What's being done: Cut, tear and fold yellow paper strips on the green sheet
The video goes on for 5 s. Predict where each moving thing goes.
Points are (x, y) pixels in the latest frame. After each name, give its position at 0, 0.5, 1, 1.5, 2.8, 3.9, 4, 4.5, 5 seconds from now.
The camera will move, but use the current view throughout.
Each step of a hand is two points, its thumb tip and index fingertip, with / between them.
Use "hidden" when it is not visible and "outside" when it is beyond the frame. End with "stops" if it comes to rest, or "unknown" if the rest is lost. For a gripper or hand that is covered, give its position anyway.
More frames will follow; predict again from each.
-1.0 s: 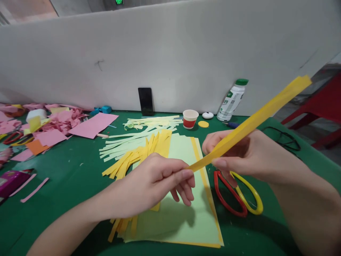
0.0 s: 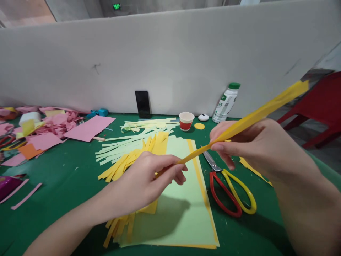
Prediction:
narrow yellow paper strip: (216, 142) (187, 155) (183, 160) (183, 164) (189, 166) (187, 167) (188, 172) (176, 162) (174, 172)
left hand: (183, 166)/(186, 181) (179, 168)/(186, 177) (179, 169)/(183, 182) (182, 171)/(184, 188) (187, 172)/(189, 193) (187, 171)/(181, 195) (190, 176)/(181, 201) (182, 154)/(186, 167) (184, 157)/(186, 167)
right hand: (206, 147)/(210, 146) (186, 166)/(183, 160) (187, 161)/(177, 158) (207, 150)/(201, 147) (198, 160)/(201, 158) (208, 157)/(197, 131) (202, 160)/(199, 153) (178, 157)/(182, 158) (182, 154)/(185, 157)

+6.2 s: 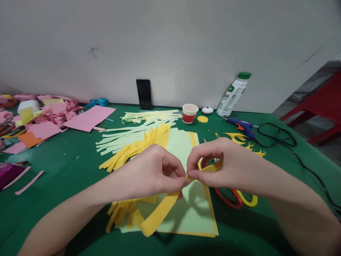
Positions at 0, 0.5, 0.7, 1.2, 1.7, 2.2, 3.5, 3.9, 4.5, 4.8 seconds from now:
narrow yellow paper strip: (176, 193) (178, 189) (181, 185) (182, 188) (185, 162) (199, 150) (192, 149) (189, 144) (194, 134) (189, 141)
left hand: (191, 183)/(183, 197) (192, 186)/(185, 200) (190, 186)/(185, 197) (194, 186)/(185, 199) (196, 162)/(195, 165) (194, 150)/(198, 155) (194, 144)/(192, 148) (179, 143)/(181, 147) (171, 134)/(172, 140) (166, 132)/(171, 133)
right hand: (191, 174)/(191, 182) (209, 179)/(212, 183) (219, 174)/(222, 177) (206, 170)/(203, 178) (210, 160)/(209, 166) (213, 149)/(211, 155) (196, 146)/(195, 154) (198, 144)/(197, 150) (220, 134)/(223, 141) (220, 140)/(220, 144)

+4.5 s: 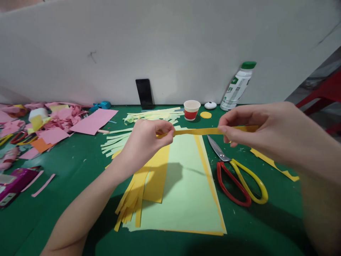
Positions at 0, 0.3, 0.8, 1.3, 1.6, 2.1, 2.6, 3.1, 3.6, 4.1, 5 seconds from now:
narrow yellow paper strip: (194, 132) (190, 139) (184, 146) (182, 141) (178, 152) (178, 146) (178, 140) (184, 148) (181, 149) (185, 135) (153, 115)
left hand: (171, 133)/(173, 139) (167, 131)/(172, 132) (193, 145)/(193, 159) (185, 143)/(184, 158) (190, 154)/(186, 170) (182, 148)/(181, 165) (179, 143)/(179, 159) (187, 151)/(185, 168) (182, 149)/(177, 169) (181, 126)/(181, 121) (180, 120)/(206, 114)
right hand: (222, 130)/(226, 137) (222, 136)/(223, 141) (202, 142)/(204, 148) (208, 132)/(204, 130) (194, 149)/(193, 156) (220, 139)/(224, 145) (242, 111)/(240, 116) (206, 145)/(207, 152) (224, 138)/(229, 145) (204, 139)/(205, 145) (178, 139)/(180, 146)

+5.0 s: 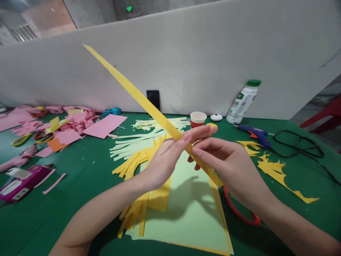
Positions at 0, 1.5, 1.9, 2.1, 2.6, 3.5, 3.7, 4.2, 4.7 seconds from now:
narrow yellow paper strip: (168, 127) (190, 151) (193, 159) (194, 153) (187, 180) (167, 196) (180, 186) (202, 168) (204, 165)
left hand: (192, 133)/(215, 129) (189, 130)/(215, 143) (199, 142)/(221, 133) (194, 136)/(216, 128) (183, 126)/(215, 133) (216, 174)/(212, 203) (214, 169)/(213, 199) (215, 169)/(217, 195) (217, 169)/(225, 188)
right hand: (189, 150)/(190, 156) (193, 168)/(185, 181) (190, 155)/(198, 177) (191, 154)/(195, 177) (176, 173)/(174, 193) (214, 168)/(220, 174) (238, 140)/(243, 149) (225, 151)/(222, 147) (202, 167)/(206, 170)

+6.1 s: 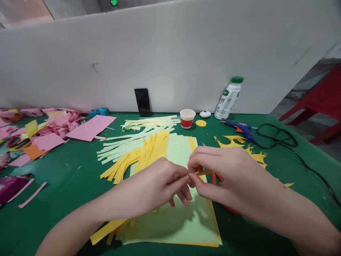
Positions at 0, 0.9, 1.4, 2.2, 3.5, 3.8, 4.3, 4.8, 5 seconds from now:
narrow yellow paper strip: (165, 193) (170, 169) (167, 167) (191, 164) (149, 189) stops
creased yellow paper strip: hidden hidden hidden hidden (235, 116) (212, 133) (195, 167) (227, 125) (211, 104)
left hand: (194, 180)/(193, 202) (192, 166)/(191, 185) (197, 161)/(204, 168) (186, 166)/(195, 176) (199, 158)/(201, 161) (194, 154)/(195, 165) (196, 177)/(205, 183) (162, 244)/(164, 247) outside
right hand: (196, 174)/(198, 183) (241, 128)/(230, 122) (192, 155)/(193, 162) (224, 118)/(226, 121) (199, 153)/(192, 146) (194, 145)/(190, 148) (229, 110)/(237, 123) (277, 94)/(288, 95) (255, 92)/(257, 98)

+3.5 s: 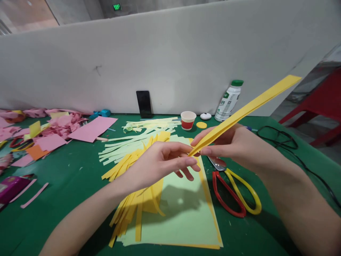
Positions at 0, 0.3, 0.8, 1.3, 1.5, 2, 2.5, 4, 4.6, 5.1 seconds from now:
creased yellow paper strip: (234, 119) (213, 135) (196, 168) (227, 127) (212, 107) (183, 144) (160, 149) (178, 161) (188, 164) (192, 159)
left hand: (200, 159)/(202, 162) (195, 155)/(196, 166) (197, 178)/(206, 184) (164, 243)/(165, 246) outside (185, 154)/(192, 140) (184, 156)/(195, 158) (187, 157)/(186, 173) (187, 166)/(187, 178) (177, 161)/(181, 171)
right hand: (200, 154)/(194, 148) (196, 147)/(191, 150) (229, 113)/(237, 126) (275, 97)/(286, 99) (255, 96)/(257, 102) (190, 154)/(182, 172) (198, 159)/(198, 149) (237, 115)/(241, 124) (192, 159)/(191, 169) (205, 150)/(210, 160)

